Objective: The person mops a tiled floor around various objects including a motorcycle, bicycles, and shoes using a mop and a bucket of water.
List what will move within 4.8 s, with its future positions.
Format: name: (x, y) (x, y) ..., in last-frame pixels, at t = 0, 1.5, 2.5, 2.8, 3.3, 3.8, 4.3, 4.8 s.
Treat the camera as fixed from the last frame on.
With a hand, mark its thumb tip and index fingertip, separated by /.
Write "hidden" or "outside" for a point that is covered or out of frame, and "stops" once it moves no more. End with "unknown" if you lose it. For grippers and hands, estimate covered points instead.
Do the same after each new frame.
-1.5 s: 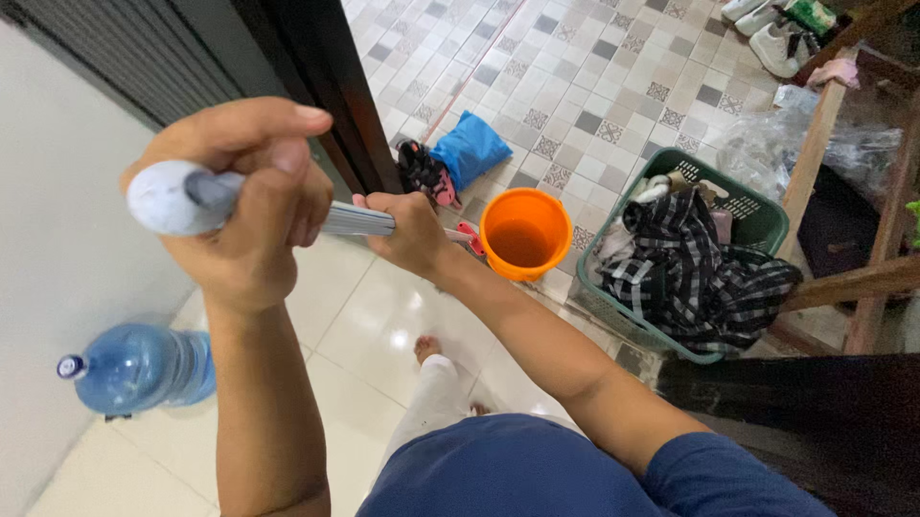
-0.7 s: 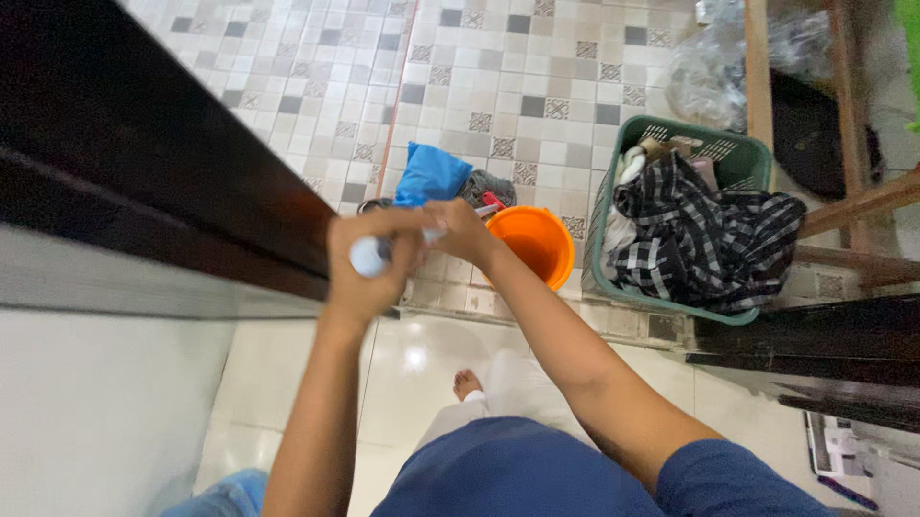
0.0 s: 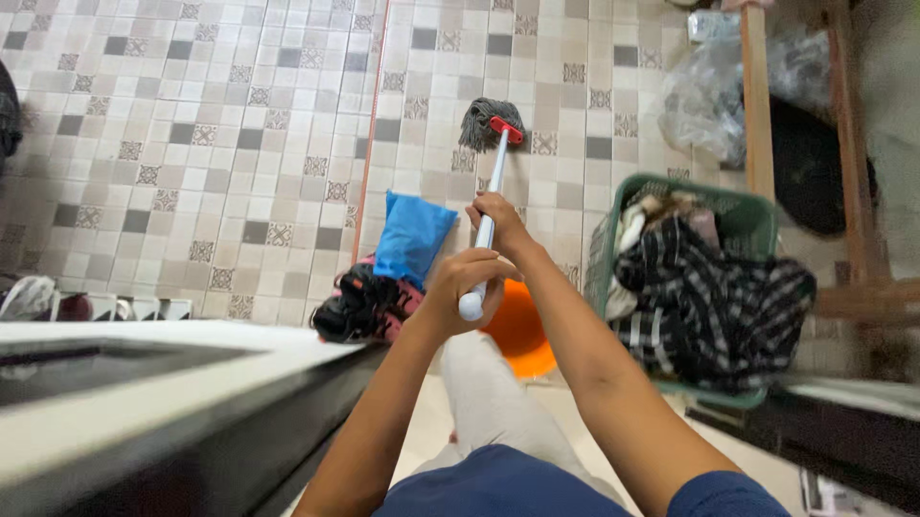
string mop with light blue handle: (494, 184) outside outside outside outside outside outside outside
left hand: (499, 281)/(517, 279) outside outside outside outside outside outside outside
right hand: (470, 206)/(479, 212) outside outside outside outside outside outside outside

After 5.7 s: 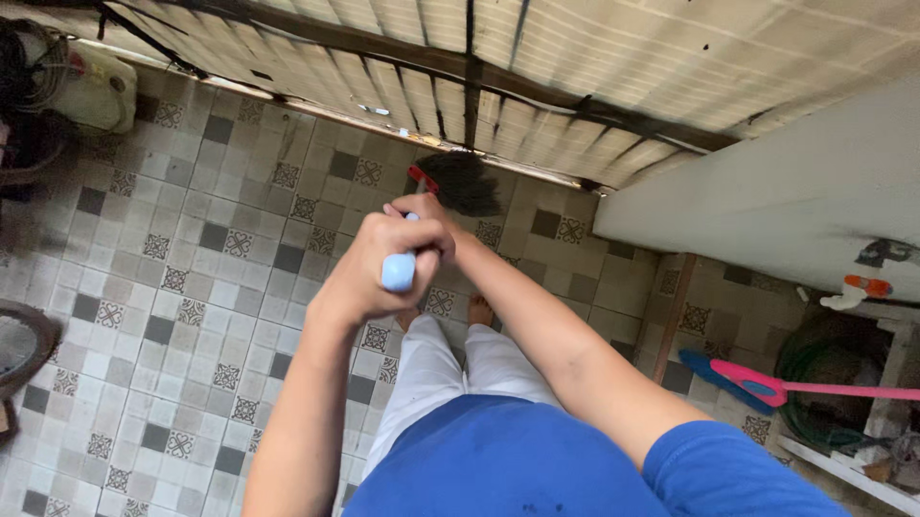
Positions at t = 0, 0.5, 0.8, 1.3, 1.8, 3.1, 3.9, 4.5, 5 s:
string mop with light blue handle: (413, 217) (496, 223) (434, 215) (443, 197) (502, 231) (629, 298) (498, 257) (567, 352) (370, 376)
left hand: (432, 251)/(442, 249) (460, 235)/(468, 243) (392, 214)/(404, 225) (452, 228)/(449, 233) (468, 239)/(480, 244) (584, 343)/(589, 348) (533, 346)/(536, 344) (497, 412)/(505, 415) (368, 516)/(366, 509)
right hand: (386, 207)/(403, 219) (474, 217)/(486, 229) (414, 216)/(425, 226) (412, 199)/(426, 211) (483, 215)/(491, 230) (575, 285)/(583, 299) (453, 264)/(449, 267) (519, 326)/(528, 339) (354, 341)/(370, 352)

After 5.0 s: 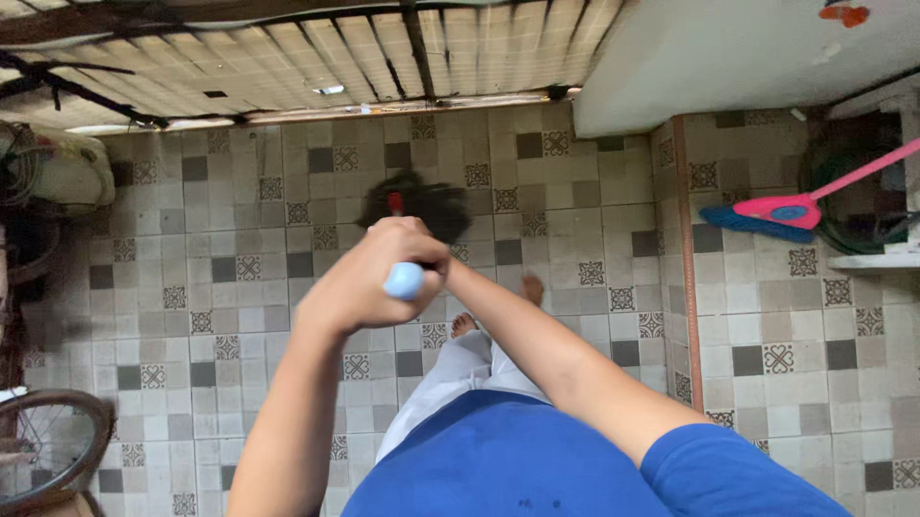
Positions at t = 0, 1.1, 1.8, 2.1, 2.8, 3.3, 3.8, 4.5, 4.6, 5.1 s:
string mop with light blue handle: (397, 220) (533, 269) (435, 272) (550, 293) (429, 322) (474, 347) (667, 371) (453, 427) (449, 420) (517, 447)
left hand: (431, 283)/(427, 277) (500, 322)/(508, 322) (485, 363)/(482, 356) (541, 366)/(547, 366) (397, 391)/(408, 395) (556, 459)/(562, 451) (674, 497)/(682, 492) outside outside outside
right hand: (376, 232)/(396, 242) (500, 257)/(515, 267) (425, 292)/(420, 272) (519, 271)/(533, 284) (404, 301)/(421, 309) (457, 342)/(462, 333) (609, 351)/(622, 361) (415, 400)/(434, 398) (416, 399)/(428, 393) (478, 404)/(494, 405)

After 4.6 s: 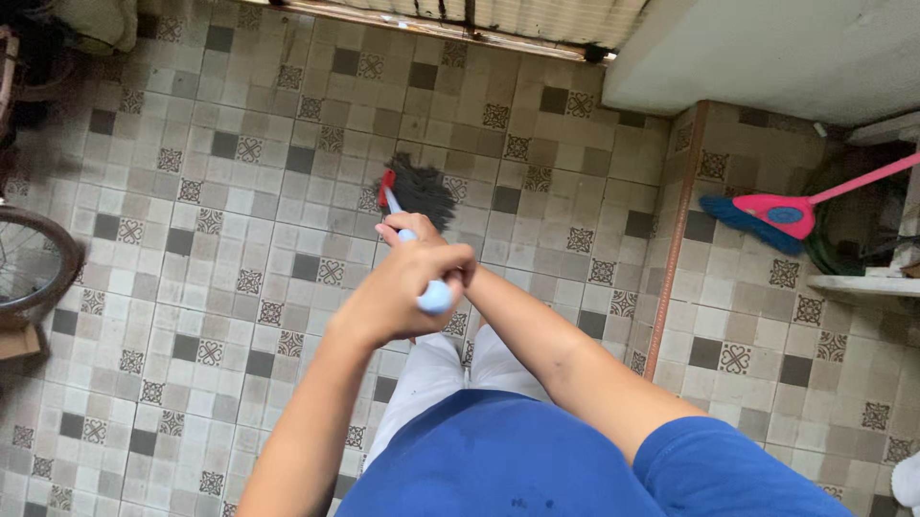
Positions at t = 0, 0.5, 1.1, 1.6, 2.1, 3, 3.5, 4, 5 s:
string mop with light blue handle: (402, 227) (460, 258) (513, 267) (417, 263) (495, 311) (321, 416) (374, 445) (502, 430) (357, 485)
left hand: (454, 288)/(460, 281) (435, 309)/(445, 308) (472, 289)/(480, 294) (486, 347)/(496, 321) (465, 373)/(472, 368) outside outside outside outside
right hand: (377, 233)/(390, 235) (434, 247)/(450, 257) (494, 256)/(501, 265) (404, 257)/(412, 246) (471, 308)/(475, 298) (313, 388)/(320, 380) (363, 391)/(380, 400) (470, 399)/(481, 407) (349, 425)/(367, 431)

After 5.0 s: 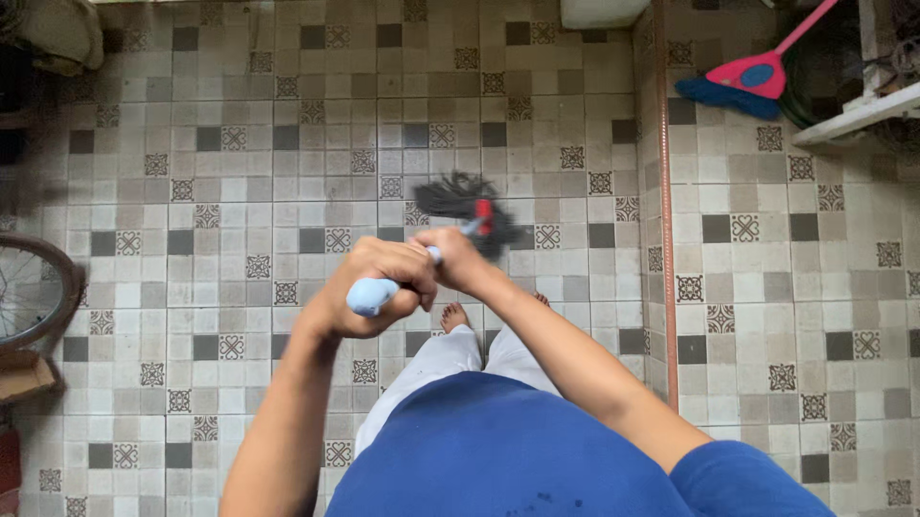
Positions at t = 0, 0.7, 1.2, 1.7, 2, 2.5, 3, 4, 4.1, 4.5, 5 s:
string mop with light blue handle: (434, 253) (470, 257) (366, 251) (509, 279) (555, 279) (399, 325) (495, 394) (416, 467) (405, 462) (428, 465) (575, 431)
left hand: (422, 303)/(420, 302) (424, 290)/(433, 291) (428, 290)/(432, 284) (493, 316)/(505, 317) (499, 326)/(506, 325) (404, 396)/(415, 392) outside outside outside outside outside
right hand: (407, 247)/(425, 257) (458, 256)/(464, 257) (360, 250)/(375, 257) (482, 281)/(490, 275) (517, 288)/(519, 287) (384, 356)/(371, 336) (466, 398)/(470, 390) (383, 430)/(403, 429) (374, 427)/(392, 422) (400, 448)/(414, 436) (548, 398)/(560, 399)

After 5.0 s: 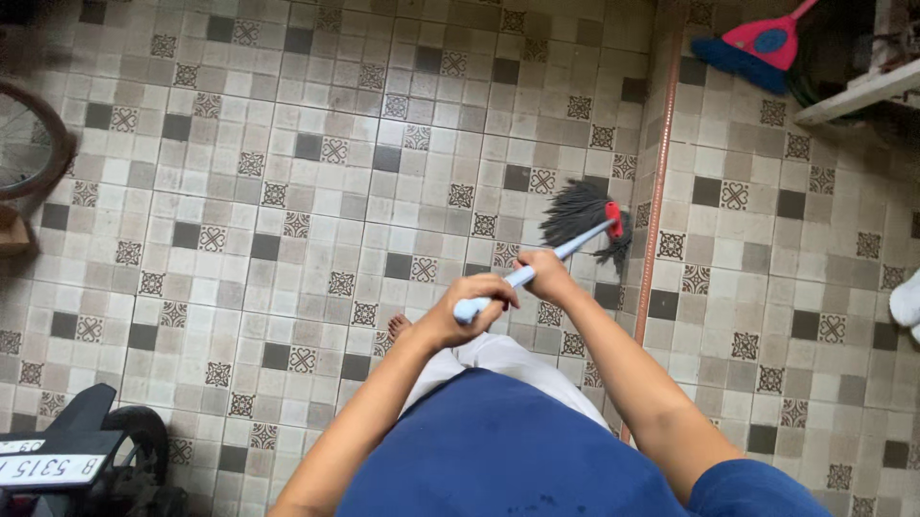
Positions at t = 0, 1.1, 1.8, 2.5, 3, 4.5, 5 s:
string mop with light blue handle: (532, 270) (396, 246) (491, 270) (360, 267) (495, 324) (498, 422) (397, 430)
left hand: (494, 307)/(509, 304) (392, 300)/(402, 292) (453, 299)/(458, 299) (420, 330)/(423, 324) (467, 384)/(478, 383) (462, 507)/(477, 509) outside
right hand: (513, 266)/(524, 270) (383, 265)/(379, 263) (475, 266)/(478, 264) (366, 282)/(379, 283) (481, 310)/(487, 309) (487, 383)/(491, 390) (384, 385)/(393, 385)

